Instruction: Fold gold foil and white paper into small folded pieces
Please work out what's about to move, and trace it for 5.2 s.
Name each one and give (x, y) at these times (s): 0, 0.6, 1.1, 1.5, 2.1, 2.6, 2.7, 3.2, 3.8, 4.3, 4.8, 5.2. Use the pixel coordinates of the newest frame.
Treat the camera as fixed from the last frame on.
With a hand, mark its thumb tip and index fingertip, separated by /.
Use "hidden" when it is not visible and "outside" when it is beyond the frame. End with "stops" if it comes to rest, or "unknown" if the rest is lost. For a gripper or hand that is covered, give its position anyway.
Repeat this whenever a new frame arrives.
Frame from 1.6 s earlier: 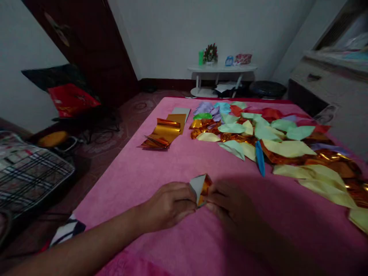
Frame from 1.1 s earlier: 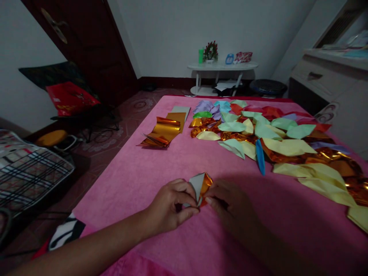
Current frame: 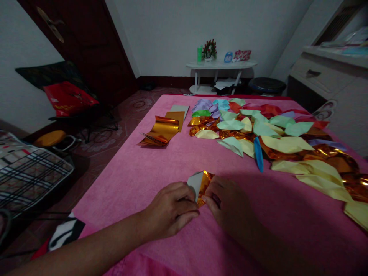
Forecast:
small folded gold foil piece: (201, 186) (201, 185) (191, 185) (192, 185) (193, 182) (192, 181) (192, 182) (192, 179) (192, 179) (192, 179) (189, 182) (189, 182)
left hand: (198, 215)/(201, 213) (195, 218)/(199, 216) (176, 183)/(181, 181) (199, 214)/(198, 202) (195, 205)/(201, 199) (194, 203)/(201, 196) (195, 202)/(201, 196) (195, 194)/(199, 195) (193, 192)/(192, 196) (192, 191)/(191, 189) (177, 177)/(185, 170) (179, 174)/(185, 171)
right hand: (209, 196)/(209, 200) (205, 203)/(197, 208) (203, 190)/(200, 195) (207, 190)/(201, 195) (211, 199)/(200, 193) (216, 198)/(208, 197) (216, 198)/(208, 196) (208, 194)/(208, 196) (207, 190)/(210, 196) (203, 191)/(202, 189) (201, 192)/(198, 194) (204, 190)/(197, 192)

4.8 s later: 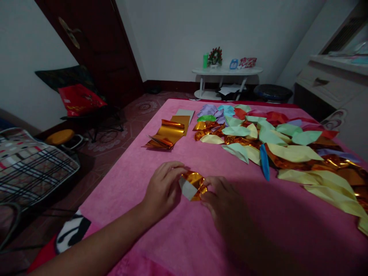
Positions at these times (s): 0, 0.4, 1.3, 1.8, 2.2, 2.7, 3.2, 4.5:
small folded gold foil piece: (193, 186) (193, 186) (198, 188) (200, 183) (200, 181) (201, 179) (209, 176) (211, 164)
left hand: (181, 180)/(190, 175) (184, 178)/(189, 175) (189, 201)/(197, 193) (193, 182)/(191, 186) (196, 180)/(188, 178) (198, 182)/(191, 179) (206, 172)/(205, 174) (201, 156)/(196, 165)
right hand: (205, 198)/(202, 200) (208, 196)/(200, 197) (212, 194)/(208, 198) (211, 187)/(212, 192) (212, 184)/(214, 189) (207, 181)/(210, 184) (216, 174)/(214, 178) (225, 168)/(227, 163)

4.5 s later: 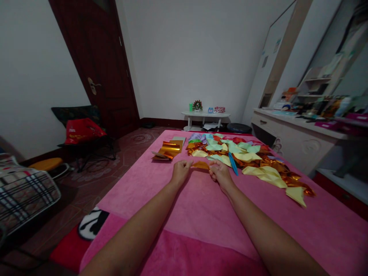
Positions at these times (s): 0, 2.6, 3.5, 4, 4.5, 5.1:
left hand: (193, 161)/(190, 169) (197, 160)/(196, 157) (197, 159)/(195, 162) (195, 158)/(194, 161) stops
right hand: (209, 166)/(210, 165) (205, 161)/(203, 158) (209, 159)/(207, 159) (207, 158)/(206, 161) stops

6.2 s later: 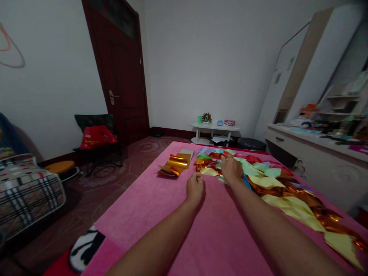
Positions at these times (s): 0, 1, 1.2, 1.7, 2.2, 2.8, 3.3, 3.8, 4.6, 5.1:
gold foil sheet with white back: (170, 170) (173, 172) (173, 172) (174, 171) (213, 180) (210, 196) (205, 186) (200, 182) (201, 183) (201, 184)
gold foil sheet with white back: hidden hidden hidden (174, 173) (212, 183) (210, 196) (205, 186) (199, 182) stops
left hand: (202, 178)/(204, 178) (179, 178)/(174, 172) (178, 176)/(174, 172) (175, 172)/(170, 173) (196, 178)/(196, 181) (202, 196)/(202, 196) (192, 194)/(195, 185) (187, 187)/(188, 180) (191, 186)/(190, 181) (198, 194)/(194, 186)
right hand: (223, 159)/(227, 160) (206, 190)/(201, 190) (206, 190)/(201, 190) (206, 189)/(201, 190) (212, 180)/(218, 164) (214, 178)/(216, 173) (214, 185)/(208, 176) (218, 175)/(215, 177) (212, 177)/(210, 184) (206, 185)/(207, 176)

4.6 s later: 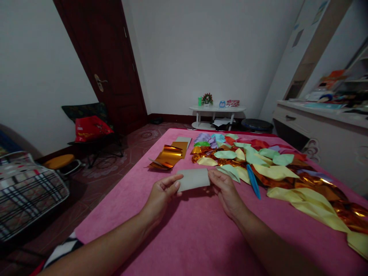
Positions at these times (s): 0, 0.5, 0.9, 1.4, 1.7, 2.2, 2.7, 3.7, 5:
gold foil sheet with white back: (194, 180) (195, 181) (196, 182) (196, 187) (193, 190) (188, 195) (204, 179) (201, 221) (203, 218)
gold foil sheet with white back: (193, 179) (194, 180) (194, 178) (190, 174) (191, 168) (180, 142) (176, 153) stops
left hand: (182, 183)/(182, 176) (190, 193)/(187, 181) (190, 195)/(186, 179) (187, 180)/(185, 173) (184, 165)/(183, 169) (177, 137)/(173, 139) (184, 168)/(193, 152) (195, 236)/(203, 232) (198, 236)/(201, 215)
right hand: (208, 172)/(205, 180) (201, 181)/(202, 169) (197, 191)/(195, 171) (190, 199)/(187, 191) unknown

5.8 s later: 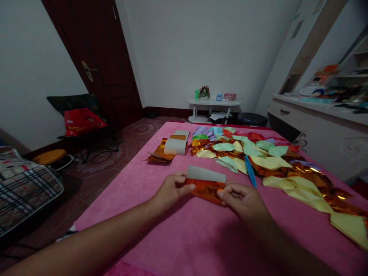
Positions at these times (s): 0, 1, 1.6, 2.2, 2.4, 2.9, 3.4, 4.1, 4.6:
gold foil sheet with white back: (205, 186) (209, 177) stops
left hand: (199, 187)/(200, 187) (199, 170)/(201, 176) (199, 172)/(200, 174) (198, 171)/(197, 175) (198, 171)/(197, 174) (199, 172)/(198, 173) (199, 171)/(198, 173) (198, 171)/(196, 174) (198, 170)/(191, 169)

